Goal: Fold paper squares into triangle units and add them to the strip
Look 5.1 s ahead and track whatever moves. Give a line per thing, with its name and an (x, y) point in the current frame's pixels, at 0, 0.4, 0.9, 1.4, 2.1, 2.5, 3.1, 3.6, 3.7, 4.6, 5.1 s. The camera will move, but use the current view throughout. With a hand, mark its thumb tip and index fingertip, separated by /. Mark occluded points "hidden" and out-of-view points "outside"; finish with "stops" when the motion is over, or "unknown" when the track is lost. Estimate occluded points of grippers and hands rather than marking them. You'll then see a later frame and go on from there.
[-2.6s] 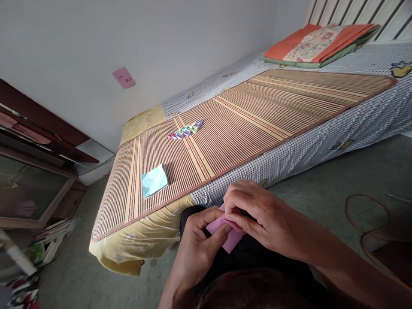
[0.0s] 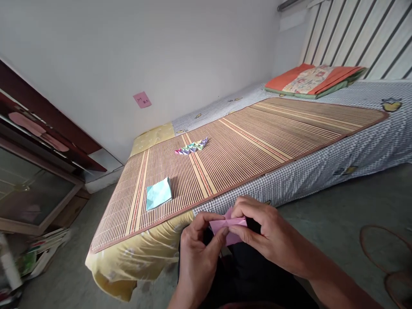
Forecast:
pink folded paper: (229, 227) (233, 230) (226, 227) (198, 204) (176, 155) (177, 163) (181, 164) (181, 163) (182, 163) (177, 163) (178, 163)
left hand: (227, 226)/(224, 222) (226, 224)/(214, 204) (220, 230)/(218, 222) (184, 195)/(188, 204) (163, 157)/(170, 151) (167, 165)/(174, 160) (174, 164)/(178, 160) (181, 167)/(181, 158) (181, 168)/(181, 158) (176, 160)/(179, 160) (174, 159)/(178, 161)
right hand: (231, 223)/(234, 230) (242, 214)/(246, 225) (226, 213)/(234, 222) (189, 189)/(195, 197) (182, 148)/(187, 154) (182, 156)/(188, 162) (184, 156)/(190, 162) (185, 155)/(192, 161) (185, 155)/(193, 161) (184, 160)/(181, 157) (185, 163)/(178, 156)

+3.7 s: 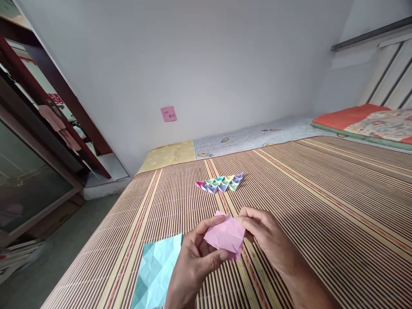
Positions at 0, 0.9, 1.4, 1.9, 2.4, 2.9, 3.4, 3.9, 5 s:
pink folded paper: (226, 235) (217, 232) (217, 233) (223, 240) (230, 244) (232, 247) (235, 249) (233, 240) (236, 248)
left hand: (229, 254)/(223, 219) (216, 227)/(218, 221) (212, 222)/(217, 224) (221, 228)/(226, 238) (231, 234)/(232, 248) (237, 238)/(235, 255) (237, 239)/(237, 255) (239, 237)/(233, 252) (240, 238)/(223, 217)
right hand: (233, 217)/(247, 233) (235, 233)/(227, 220) (234, 238)/(224, 221) (231, 228)/(234, 240) (235, 229)/(240, 241) (238, 228)/(244, 243) (237, 232)/(242, 242) (239, 227)/(245, 239) (236, 230)/(236, 232)

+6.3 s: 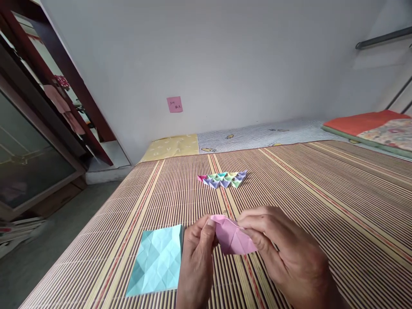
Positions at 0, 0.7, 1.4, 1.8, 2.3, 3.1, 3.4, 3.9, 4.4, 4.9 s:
pink folded paper: (232, 235) (244, 252) (249, 245) (247, 237) (246, 232) (236, 242) (226, 233) (225, 229) (226, 228) (231, 236)
left hand: (215, 217)/(221, 240) (229, 243)/(245, 243) (243, 248)/(245, 248) (240, 238)/(249, 242) (233, 226)/(242, 238) (246, 236)/(236, 250) (230, 224)/(229, 234) (226, 222)/(225, 225) (226, 221)/(228, 230) (239, 227)/(233, 245)
right hand: (252, 224)/(240, 231) (251, 229)/(243, 239) (248, 221)/(248, 230) (250, 215)/(249, 221) (250, 214)/(249, 221) (235, 222)/(236, 231) (231, 228)/(234, 234) (229, 228)/(241, 241) (231, 226)/(242, 244) (232, 220)/(233, 233)

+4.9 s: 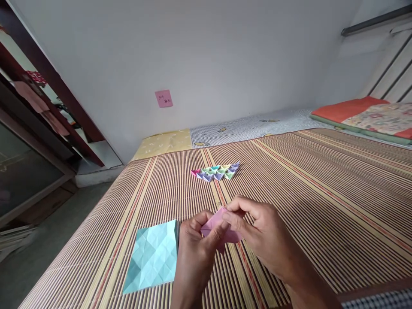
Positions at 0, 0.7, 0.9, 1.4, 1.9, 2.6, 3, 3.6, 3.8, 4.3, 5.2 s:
pink folded paper: (221, 227) (228, 227) (227, 222) (228, 224) (215, 213) (219, 203) (222, 206) (224, 212) (221, 213) (223, 207) (223, 209)
left hand: (229, 217)/(224, 235) (232, 221)/(224, 233) (224, 217)/(222, 229) (213, 210)/(216, 222) (217, 214)/(213, 211) (217, 208)/(215, 206) (224, 210)/(224, 210) (231, 217)/(225, 226) (228, 215)/(224, 225) (223, 213)/(221, 216) (224, 211)/(218, 218)
right hand: (222, 212)/(224, 224) (228, 208)/(232, 226) (229, 205)/(232, 222) (226, 206)/(233, 219) (226, 220)/(236, 228) (218, 217)/(213, 214) (231, 207)/(237, 219) (225, 215)/(232, 226) (223, 217)/(233, 228) (228, 208)/(234, 223) (229, 205)/(235, 223)

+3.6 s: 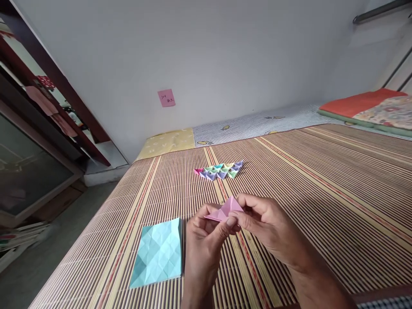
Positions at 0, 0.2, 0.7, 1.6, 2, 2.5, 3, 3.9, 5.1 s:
pink folded paper: (227, 210) (224, 212) (226, 206) (226, 207) (225, 208) (224, 210) (228, 222) (227, 218) (212, 203)
left hand: (234, 216)/(228, 224) (230, 214)/(227, 223) (226, 212)/(224, 214) (227, 209)/(221, 217) (224, 208)/(219, 219) (222, 208)/(212, 209) (228, 212)/(228, 216) (219, 209)/(218, 215) (208, 206)/(205, 212)
right hand: (228, 213)/(235, 224) (226, 216)/(236, 226) (230, 207)/(237, 221) (231, 203)/(238, 222) (231, 205)/(239, 223) (230, 204)/(239, 222) (229, 215)/(238, 229) (246, 195)/(243, 189) (216, 221)/(226, 232)

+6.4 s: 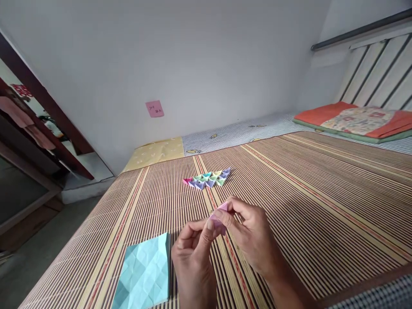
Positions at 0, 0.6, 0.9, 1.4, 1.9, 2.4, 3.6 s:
pink folded paper: (220, 216) (222, 221) (224, 223) (210, 219) (207, 221) (213, 221) (210, 217)
left hand: (213, 221)/(213, 225) (216, 220)/(216, 227) (216, 221)/(217, 229) (205, 219)/(205, 228) (202, 218)/(204, 227) (208, 220)/(204, 222) (213, 218)/(209, 217)
right hand: (215, 209)/(218, 223) (219, 213)/(232, 226) (220, 208)/(236, 226) (214, 224)/(226, 237) (218, 222)/(221, 229) (216, 219)/(220, 227) (215, 214)/(207, 217)

